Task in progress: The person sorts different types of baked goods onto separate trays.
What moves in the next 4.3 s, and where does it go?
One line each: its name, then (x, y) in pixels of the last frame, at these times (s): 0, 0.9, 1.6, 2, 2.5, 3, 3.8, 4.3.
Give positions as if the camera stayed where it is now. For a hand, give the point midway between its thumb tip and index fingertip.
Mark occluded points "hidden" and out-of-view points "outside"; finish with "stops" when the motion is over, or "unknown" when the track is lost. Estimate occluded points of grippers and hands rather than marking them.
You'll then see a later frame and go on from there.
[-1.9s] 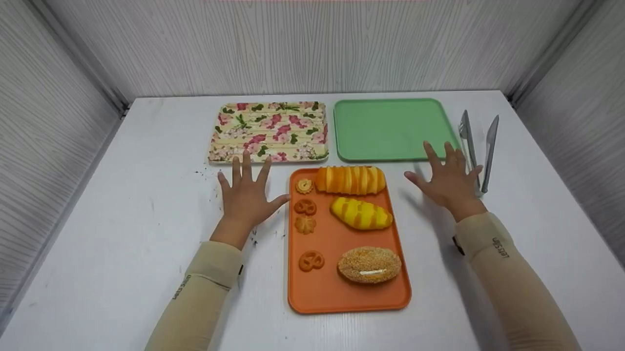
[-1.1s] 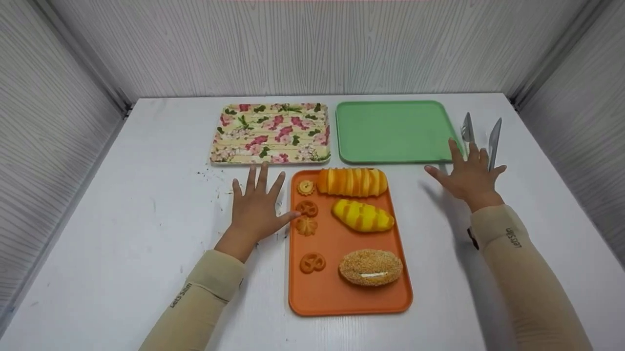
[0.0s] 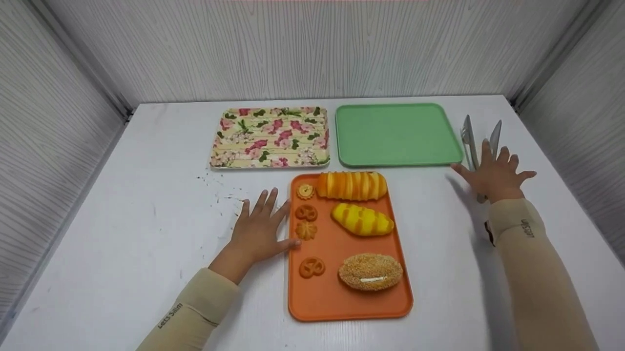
metal tongs: (481, 148) (481, 148) (481, 155) (482, 154) (485, 156) (488, 153) (485, 147) (463, 153)
right hand: (464, 146) (476, 144) (482, 143) (482, 144) (487, 143) (489, 141) (485, 135) (462, 144)

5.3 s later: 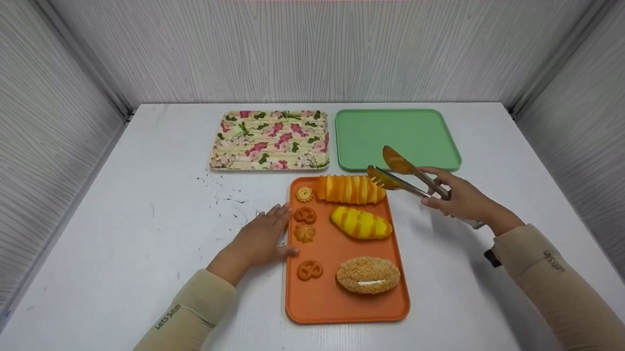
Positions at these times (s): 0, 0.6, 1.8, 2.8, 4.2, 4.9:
metal tongs: (418, 184) (411, 191) (412, 192) (436, 154) (453, 159) (454, 160)
orange striped bread loaf: (351, 190) (351, 190) (352, 185) (392, 121) (428, 129) (429, 131)
right hand: (415, 181) (408, 190) (408, 190) (433, 151) (452, 151) (453, 152)

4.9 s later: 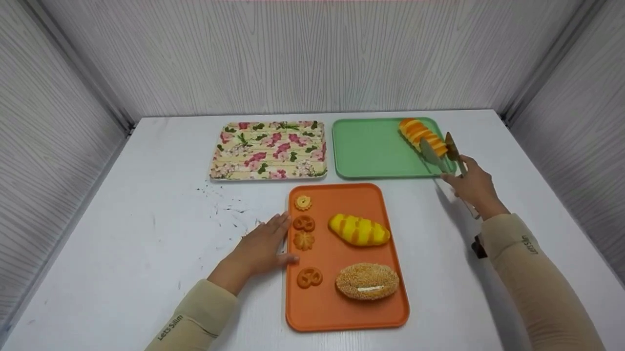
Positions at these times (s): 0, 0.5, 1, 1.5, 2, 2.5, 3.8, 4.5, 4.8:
metal tongs: (448, 167) (459, 166) (451, 170) (434, 186) (415, 202) (409, 218) (403, 230) (406, 203) (410, 192)
yellow striped croissant: (359, 230) (359, 230) (359, 230) (359, 230) (359, 230) (359, 230) (359, 230) (366, 196) (372, 182)
right hand: (447, 159) (456, 156) (450, 161) (428, 176) (410, 199) (403, 214) (399, 227) (404, 201) (407, 188)

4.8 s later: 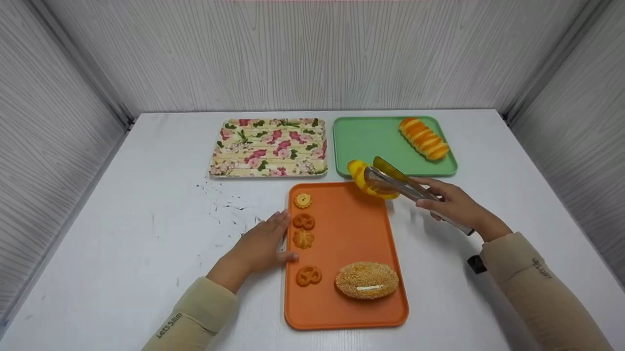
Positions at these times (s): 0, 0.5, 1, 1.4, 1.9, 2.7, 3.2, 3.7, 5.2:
metal tongs: (411, 191) (414, 169) (412, 157) (411, 151) (412, 151) (417, 149) (417, 152) (405, 174) (410, 258)
yellow striped croissant: (373, 180) (385, 160) (389, 143) (390, 139) stops
right hand: (408, 187) (414, 167) (411, 149) (410, 143) (409, 143) (416, 141) (416, 146) (405, 170) (414, 253)

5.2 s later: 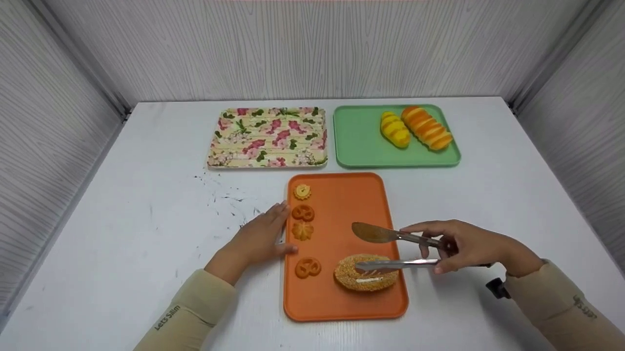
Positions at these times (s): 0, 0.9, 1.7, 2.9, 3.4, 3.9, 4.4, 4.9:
metal tongs: (410, 251) (410, 268) (405, 247) (389, 164) (385, 148) stops
oval sesame bun: (366, 273) (366, 272) (362, 250) (358, 150) (363, 133) (368, 131) (365, 133) (362, 136)
right hand: (414, 245) (415, 262) (409, 243) (388, 164) (383, 145) (383, 140) stops

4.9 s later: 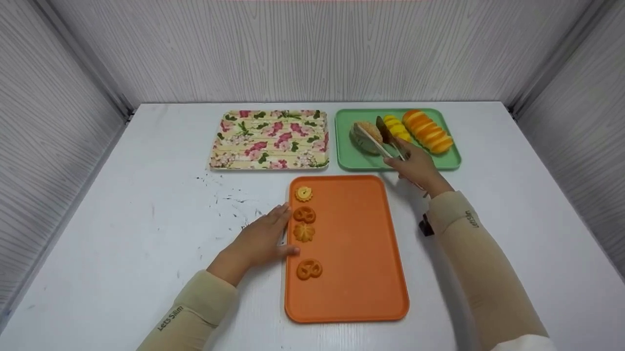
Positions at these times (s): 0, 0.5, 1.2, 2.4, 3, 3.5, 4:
metal tongs: (387, 148) (385, 148) (358, 158) (336, 191) (333, 191) (334, 188) (334, 184)
right hand: (385, 143) (383, 143) (356, 152) (334, 187) (330, 187) (332, 185) (333, 181)

